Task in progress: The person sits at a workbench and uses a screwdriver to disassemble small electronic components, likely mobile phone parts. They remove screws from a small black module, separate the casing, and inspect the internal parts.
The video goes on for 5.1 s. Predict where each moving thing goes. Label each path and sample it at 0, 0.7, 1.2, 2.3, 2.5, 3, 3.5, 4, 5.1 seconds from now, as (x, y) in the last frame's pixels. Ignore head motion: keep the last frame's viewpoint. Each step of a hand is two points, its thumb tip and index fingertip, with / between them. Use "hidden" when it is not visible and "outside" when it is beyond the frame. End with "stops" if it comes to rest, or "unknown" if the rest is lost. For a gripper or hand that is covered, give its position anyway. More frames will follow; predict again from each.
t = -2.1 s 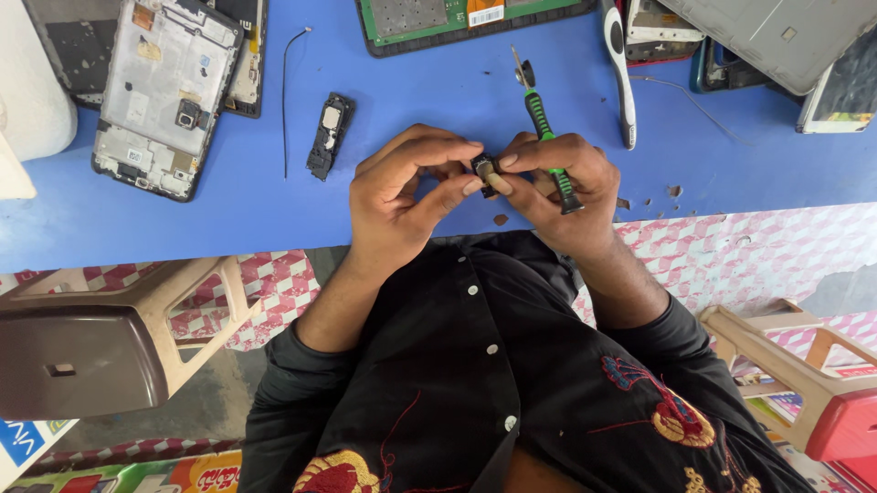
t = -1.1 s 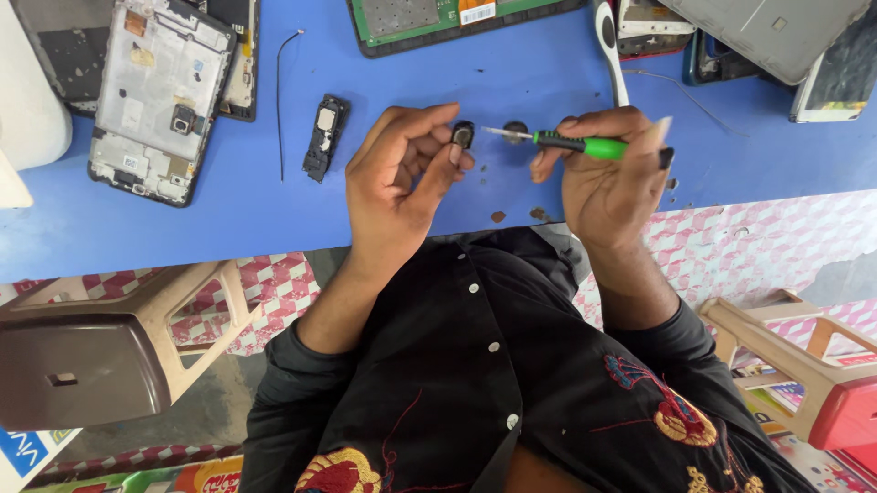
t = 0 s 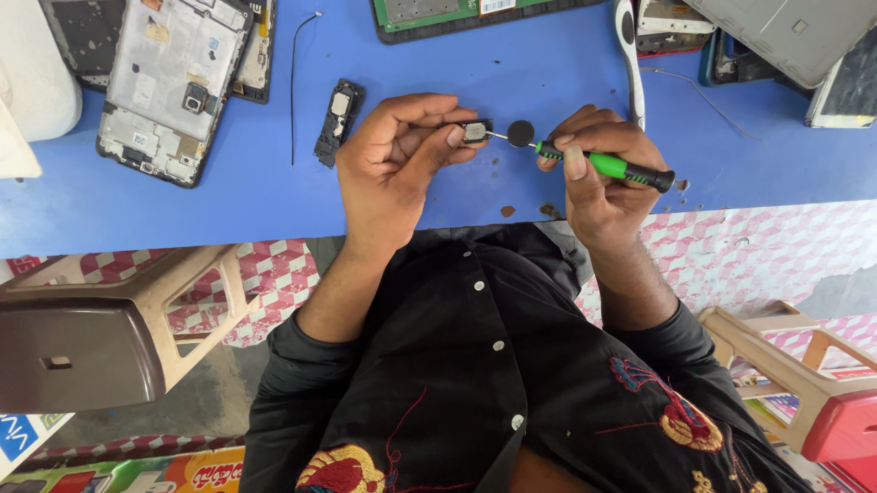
small black speaker module: (471, 131) (464, 126) (459, 139) (459, 140) (459, 137) (470, 135) (476, 136) (476, 138) (481, 150)
green and black screwdriver with round magnet: (586, 159) (558, 183) (559, 192) (548, 205) (551, 199) (563, 186) (568, 198) (586, 189) (601, 177)
left hand: (453, 130)/(449, 100) (445, 130)/(447, 109) (435, 130)/(440, 117) (435, 139)/(438, 125) (434, 136)/(437, 121) (443, 134)/(448, 110) (447, 135)/(463, 110) (451, 136)/(463, 113) (465, 154)/(467, 122)
right hand: (565, 151)/(568, 144) (529, 160)/(539, 154) (525, 180)/(535, 163) (515, 183)/(529, 176) (518, 181)/(531, 173) (537, 174)/(546, 157) (543, 184)/(548, 169) (565, 177)/(567, 162) (586, 176)/(578, 158)

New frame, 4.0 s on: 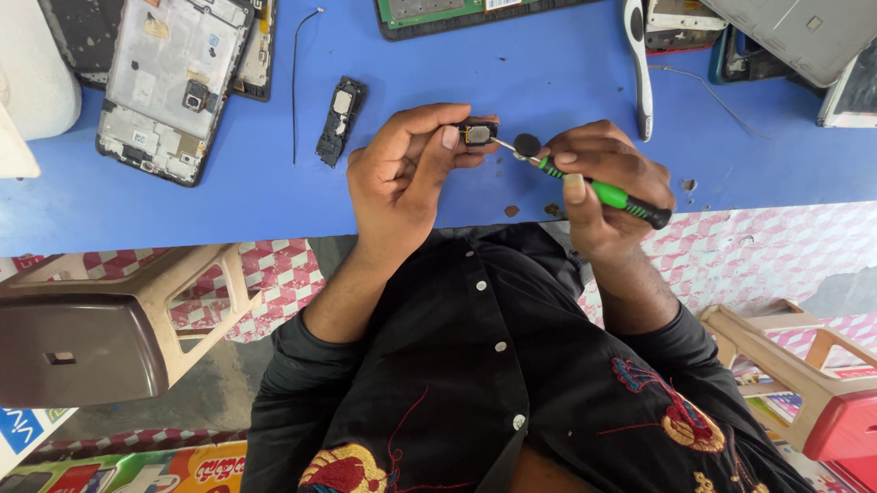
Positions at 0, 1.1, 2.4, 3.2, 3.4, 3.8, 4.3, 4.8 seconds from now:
green and black screwdriver with round magnet: (586, 185) (602, 172) (590, 194) (582, 201) (567, 210) (550, 214) (566, 210) (551, 214)
left hand: (451, 132)/(462, 109) (465, 150)/(466, 118) (455, 141)/(457, 107) (459, 127)/(465, 105) (455, 120)/(461, 97) (443, 109)/(448, 100) stops
right hand: (566, 172)/(567, 158) (587, 171)/(578, 153) (564, 186)/(570, 172) (544, 176)/(549, 175) (528, 179)/(534, 181) (512, 190)/(524, 181) (527, 182)/(533, 174) (508, 190)/(519, 180)

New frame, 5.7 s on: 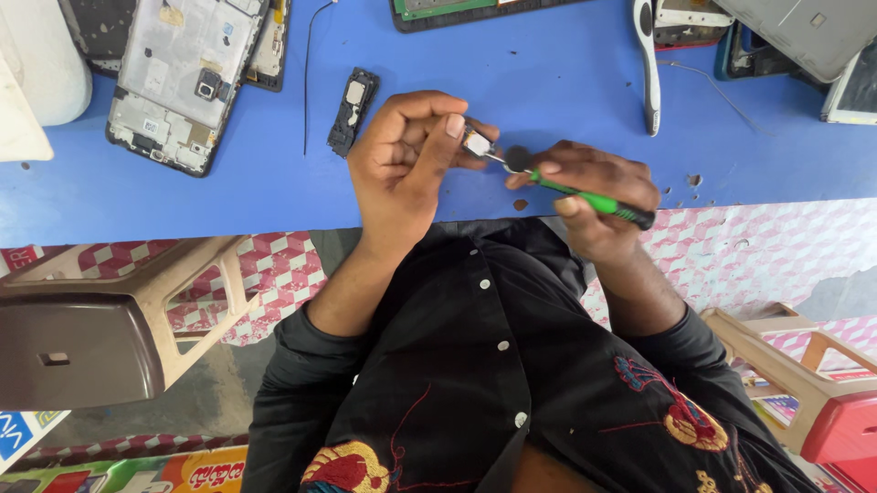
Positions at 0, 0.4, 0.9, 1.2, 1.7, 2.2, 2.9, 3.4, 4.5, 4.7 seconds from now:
small black speaker module: (476, 141) (479, 135) (483, 136) (483, 140) (485, 144) (479, 123) (489, 149) (487, 128) (476, 116) (476, 115)
green and black screwdriver with round magnet: (575, 193) (582, 187) (575, 180) (581, 176) (590, 167) (622, 113) (595, 114) (602, 110) (592, 93) (591, 95)
left hand: (451, 121)/(455, 104) (452, 123)/(451, 103) (459, 129)/(458, 106) (460, 127)/(457, 109) (461, 128)/(463, 107) (452, 124)/(444, 107) (478, 148)/(484, 124) (471, 127)/(475, 100) (460, 117)/(461, 95) (461, 118)/(460, 93)
right hand: (558, 195)/(546, 169) (564, 182)/(555, 165) (549, 176)/(557, 152) (555, 177)/(559, 158) (572, 172)/(565, 152) (626, 120)/(610, 92) (575, 98)/(571, 90) (585, 100)/(581, 87) (571, 88)/(570, 66) (571, 90)/(570, 67)

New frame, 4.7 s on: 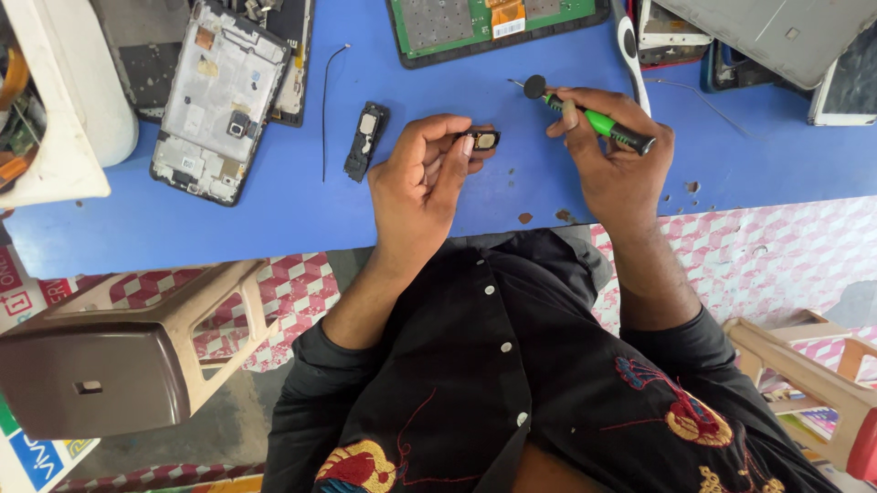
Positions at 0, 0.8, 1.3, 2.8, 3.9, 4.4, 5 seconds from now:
green and black screwdriver with round magnet: (585, 116) (589, 123) (601, 157) (593, 151) (591, 155) (589, 153) (596, 155)
right hand: (566, 112)/(564, 92) (570, 117)/(567, 102) (586, 153)/(582, 137) (576, 145)/(568, 134) (573, 147)/(568, 136) (570, 145)/(565, 136) (580, 140)/(576, 142)

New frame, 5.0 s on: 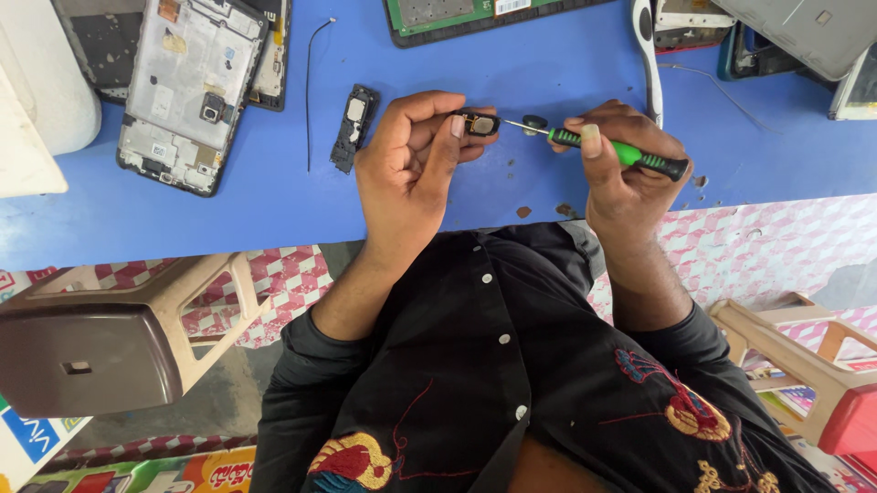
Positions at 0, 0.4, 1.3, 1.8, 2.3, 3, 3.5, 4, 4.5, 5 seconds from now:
small black speaker module: (478, 123) (479, 125) (480, 114) (480, 145) stops
green and black screwdriver with round magnet: (602, 147) (604, 138) (598, 124) (594, 131) (605, 141) (613, 111) (605, 113) (600, 124) (592, 134) (581, 124)
long black speaker housing: (354, 127) (354, 127) (354, 127) (343, 125) (339, 108) stops
left hand: (457, 122)/(459, 98) (459, 125)/(461, 106) (475, 132)/(470, 137) (473, 133)/(468, 130) (472, 126)/(471, 111) (468, 92)/(456, 89) (361, 75)/(361, 51) unknown
right hand: (585, 130)/(580, 132) (592, 127)/(590, 114) (567, 116)/(574, 102) (564, 126)/(566, 109) (577, 134)/(577, 120) (588, 96)/(587, 94) (581, 99)/(576, 94) (578, 114)/(572, 100) (569, 125)/(562, 106) (557, 120)/(551, 100)

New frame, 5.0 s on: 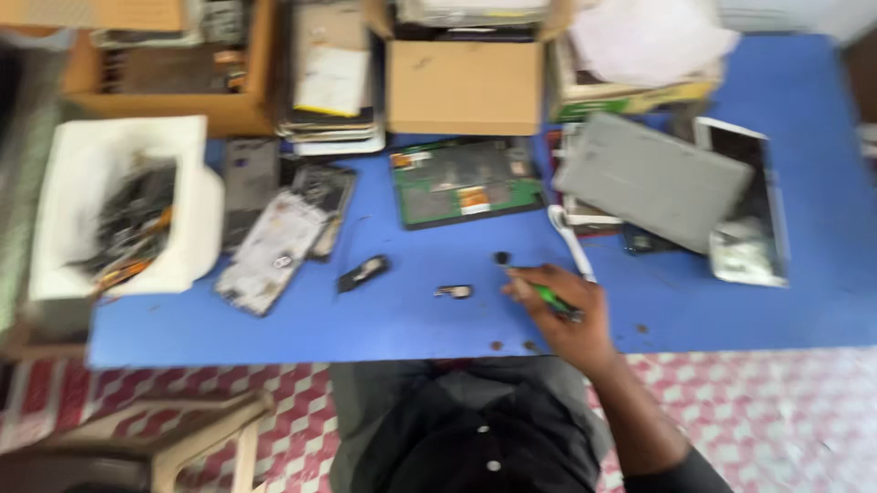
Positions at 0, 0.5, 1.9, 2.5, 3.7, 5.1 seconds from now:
small black speaker module: (455, 292) (455, 292) (460, 246) (490, 138) (455, 139) (454, 131)
green and black screwdriver with round magnet: (539, 290) (536, 283) (556, 266) (554, 161) (530, 208) hidden
left hand: (425, 371)/(422, 352) (373, 350)/(346, 332) (459, 255)/(453, 232) (489, 156)/(495, 120) (452, 151)/(453, 130) (449, 141)/(450, 118)
right hand: (520, 287)/(514, 273) (518, 283)/(513, 265) (542, 263)/(531, 248) (543, 155)/(541, 130) (522, 203)/(514, 176) (573, 307)/(545, 290)

